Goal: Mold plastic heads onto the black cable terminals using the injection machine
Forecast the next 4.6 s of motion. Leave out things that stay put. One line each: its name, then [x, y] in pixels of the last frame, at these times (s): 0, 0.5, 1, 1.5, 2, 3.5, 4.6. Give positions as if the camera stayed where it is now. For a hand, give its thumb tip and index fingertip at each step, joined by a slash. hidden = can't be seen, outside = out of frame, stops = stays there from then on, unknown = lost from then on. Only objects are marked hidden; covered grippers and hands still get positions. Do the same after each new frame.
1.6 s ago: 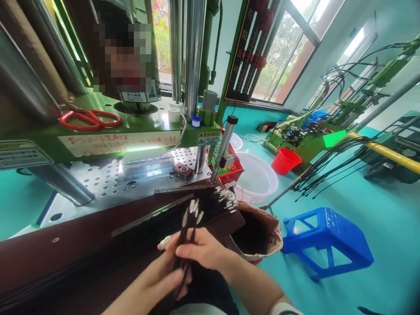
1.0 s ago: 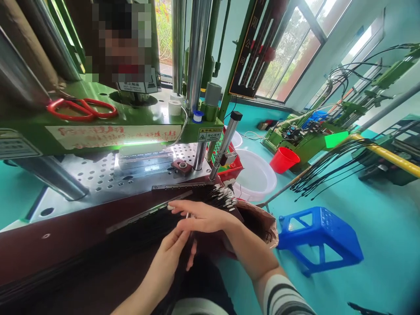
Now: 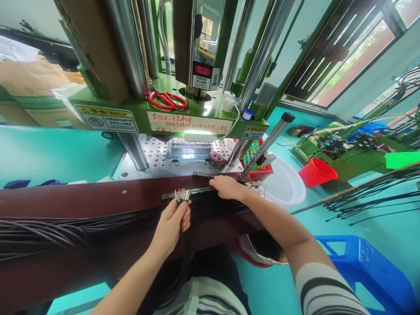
bunch of black cables with metal terminals: [182, 219] [192, 223] [206, 222] [202, 211] [202, 214] [197, 218] [193, 220]
slotted metal terminal holder bar: [193, 192] [211, 187] [213, 190] [214, 189] [210, 188] [205, 193] [203, 196]
left hand: [189, 201]/[190, 204] [207, 209]/[203, 212] [216, 217]/[217, 213] [214, 206]/[209, 210] [215, 208]/[213, 210] [199, 200]/[196, 210] [179, 192]/[181, 200]
right hand: [221, 189]/[213, 188] [221, 205]/[216, 206] [223, 205]/[214, 204] [225, 205]/[218, 197] [220, 208]/[215, 198] [219, 211]/[213, 202] [218, 214]/[212, 204]

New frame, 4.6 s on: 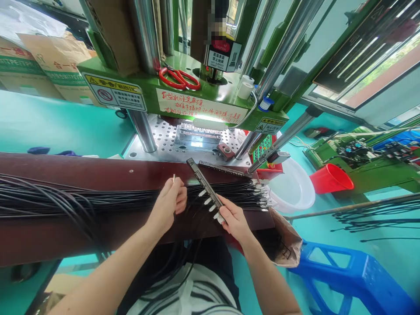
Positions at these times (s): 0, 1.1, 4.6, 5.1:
bunch of black cables with metal terminals: [194, 208] [190, 205] [203, 160] [201, 163]
right hand: [220, 207]/[214, 196] [220, 207]/[215, 196] [214, 139]/[213, 142] [211, 140]/[209, 142]

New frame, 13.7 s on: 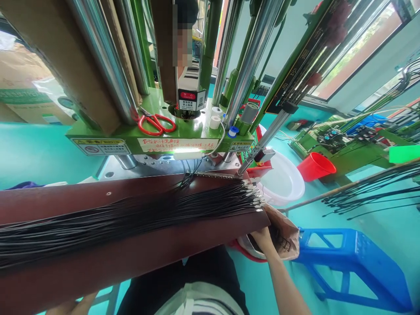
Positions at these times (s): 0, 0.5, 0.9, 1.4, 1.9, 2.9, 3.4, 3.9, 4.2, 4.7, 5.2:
slotted metal terminal holder bar: [215, 176] [215, 176] [215, 176] [215, 176] [215, 176] [215, 176] [214, 176] [229, 188] [229, 197] stops
bunch of black cables with metal terminals: hidden hidden hidden hidden [229, 222] [218, 246] [194, 224] [213, 223] [220, 225] [221, 227] [218, 223]
right hand: [244, 225]/[250, 209] [254, 223]/[254, 209] [274, 221]/[269, 205] [266, 223]/[258, 213] [256, 189]/[247, 182] [208, 241]/[197, 198] [227, 180]/[222, 177] [237, 206]/[232, 204] [237, 206]/[227, 203] [235, 211]/[229, 203] [238, 209]/[231, 200]

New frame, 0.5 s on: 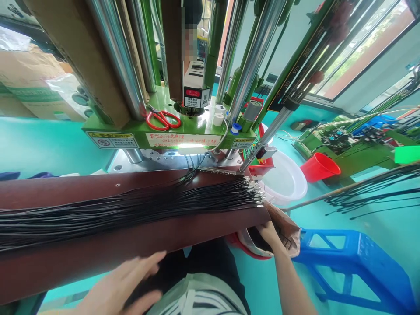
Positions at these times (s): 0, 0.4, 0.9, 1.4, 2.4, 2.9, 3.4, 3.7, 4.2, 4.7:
slotted metal terminal holder bar: [217, 171] [217, 171] [217, 171] [217, 171] [217, 171] [217, 172] [231, 184] [230, 192] stops
bunch of black cables with metal terminals: hidden hidden hidden [230, 214] [219, 236] [197, 215] [215, 215] [222, 218] [223, 219] [219, 215]
left hand: [151, 287]/[157, 253] [205, 194]/[202, 188] [205, 191]/[202, 194] [199, 236]/[197, 226] [230, 215]/[226, 226] [210, 198]/[204, 205] [230, 210]/[224, 214] [235, 217]/[233, 223] [236, 218]/[234, 226] [234, 211]/[226, 217]
right hand: [254, 219]/[255, 205] [274, 217]/[270, 202] [266, 218]/[259, 207] [257, 183]/[248, 176] [210, 230]/[200, 191] [229, 177]/[224, 174] [238, 201]/[233, 199] [238, 200]/[229, 198] [236, 205]/[230, 197] [239, 203]/[233, 195]

